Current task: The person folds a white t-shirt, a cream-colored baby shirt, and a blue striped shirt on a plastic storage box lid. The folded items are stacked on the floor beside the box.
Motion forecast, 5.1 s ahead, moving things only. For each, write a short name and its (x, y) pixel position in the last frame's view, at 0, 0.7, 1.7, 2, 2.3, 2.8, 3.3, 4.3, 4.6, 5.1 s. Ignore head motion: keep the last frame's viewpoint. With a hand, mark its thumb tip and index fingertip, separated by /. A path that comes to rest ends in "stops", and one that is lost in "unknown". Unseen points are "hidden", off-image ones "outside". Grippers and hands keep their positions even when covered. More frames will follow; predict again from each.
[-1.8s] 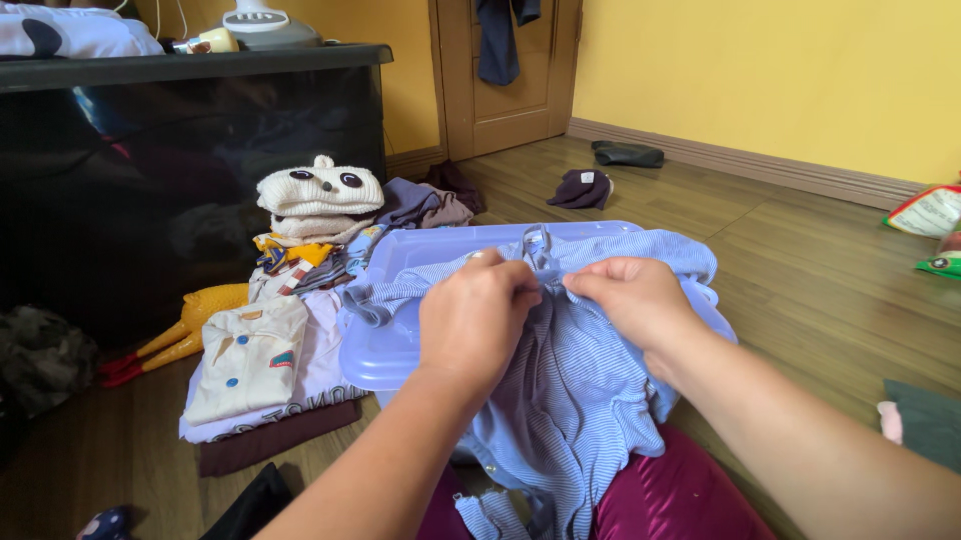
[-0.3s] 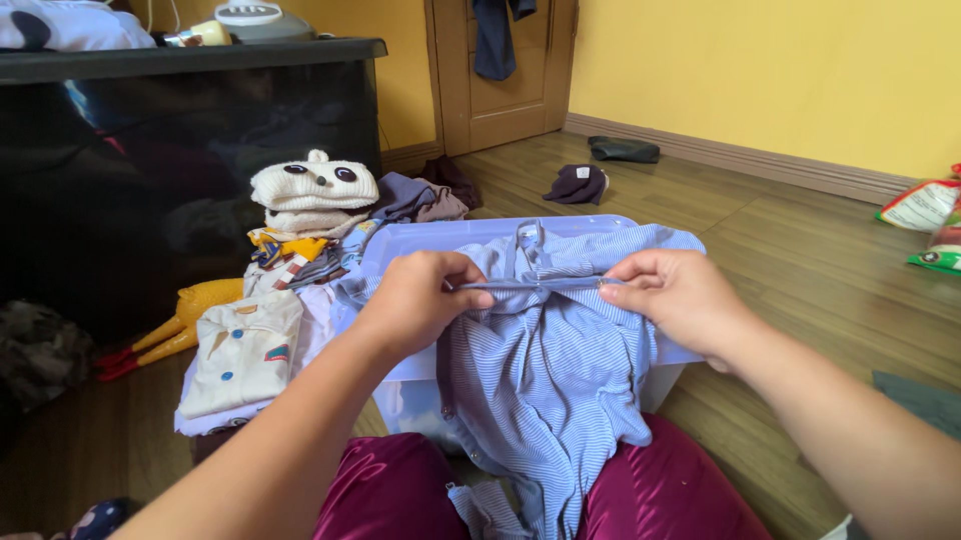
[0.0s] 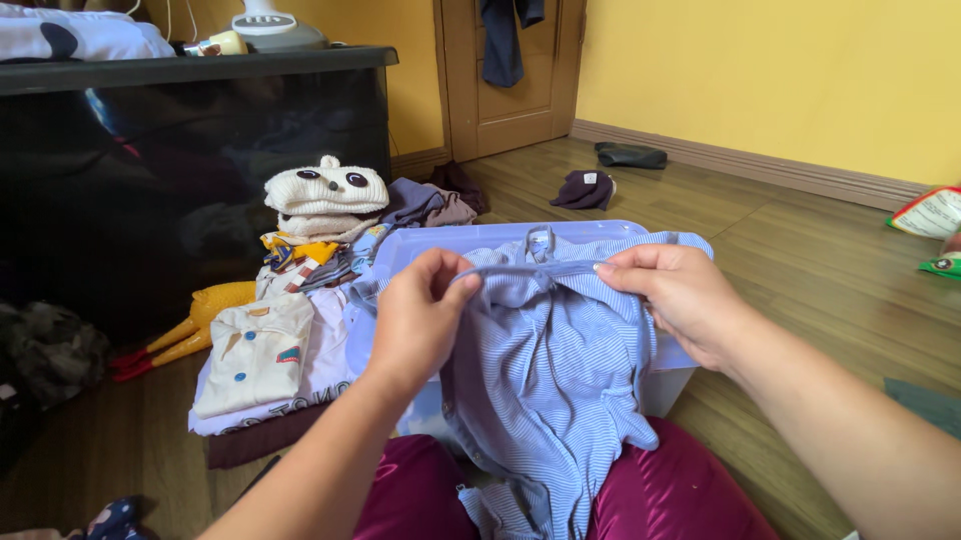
blue striped baby onesie: (553, 357) (546, 367) (536, 361) (539, 361) (530, 354) (519, 357) (533, 346) (496, 336) (494, 335) (472, 335)
left hand: (479, 280)/(472, 279) (532, 281)/(528, 270) (526, 256)/(513, 242) (488, 296)/(485, 275) (478, 288)/(467, 274) (494, 261)/(458, 267) (454, 243)/(452, 252) (456, 199)/(437, 201) (453, 186)/(432, 189) (421, 178)/(402, 184)
right hand: (605, 274)/(602, 278) (554, 278)/(546, 270) (545, 272)/(537, 258) (587, 275)/(596, 269) (576, 253)/(597, 260) (557, 279)/(568, 276) (590, 232)/(602, 231) (549, 260)/(568, 250) (546, 293)/(565, 265) (558, 283)/(566, 289)

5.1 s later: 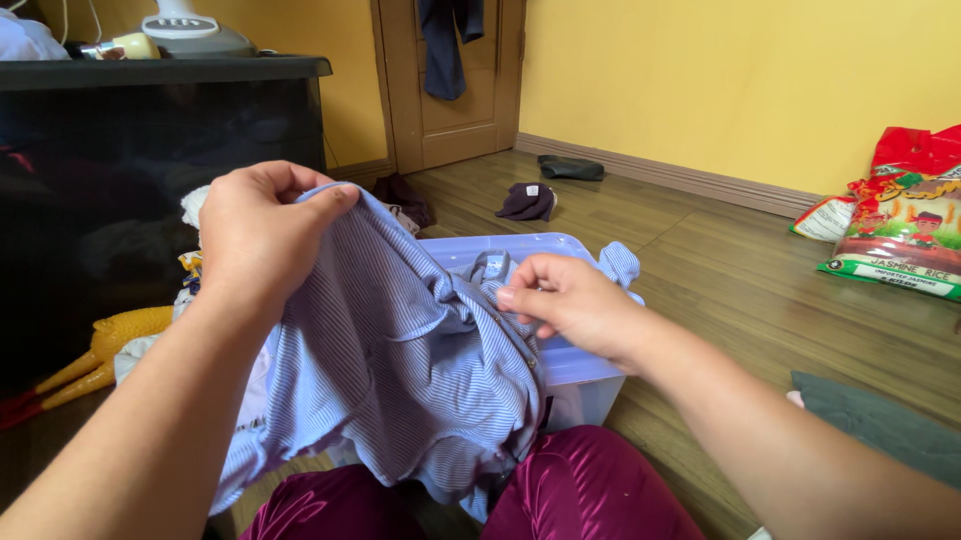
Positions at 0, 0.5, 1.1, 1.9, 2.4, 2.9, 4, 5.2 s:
blue striped baby onesie: (413, 353) (415, 351) (423, 357) (436, 366) (441, 365) (430, 371) (442, 372) (442, 370)
left hand: (354, 195)/(336, 200) (345, 208)/(326, 214) (340, 208)/(325, 207) (450, 253)/(449, 236) (449, 252)/(439, 233) (427, 259)/(404, 238) (447, 270)/(448, 251) (427, 266)/(425, 253)
right hand: (499, 297)/(508, 302) (492, 295)/(496, 303) (530, 289)/(529, 302) (487, 246)/(481, 242) (481, 248)/(472, 246) (488, 305)/(486, 305) (470, 255)/(467, 259) (492, 249)/(473, 255)

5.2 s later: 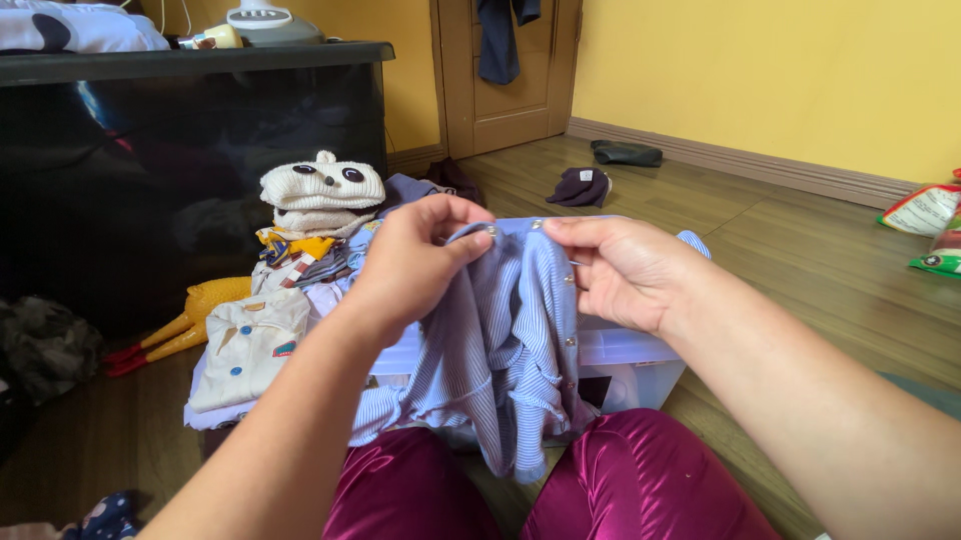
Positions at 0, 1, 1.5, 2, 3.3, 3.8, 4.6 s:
blue striped baby onesie: (499, 342) (493, 363) (516, 352) (529, 316) (564, 323) (560, 314) (560, 328)
left hand: (487, 239)/(485, 227) (504, 294)/(494, 284) (479, 313)/(451, 312) (455, 220)/(459, 225) (543, 315)/(544, 309) (573, 319)/(549, 308) (554, 332)/(515, 319)
right hand: (552, 224)/(532, 230) (536, 261)/(536, 278) (568, 335)/(587, 353) (617, 221)/(597, 224) (584, 308)/(584, 307) (572, 308)/(571, 313) (608, 283)/(608, 291)

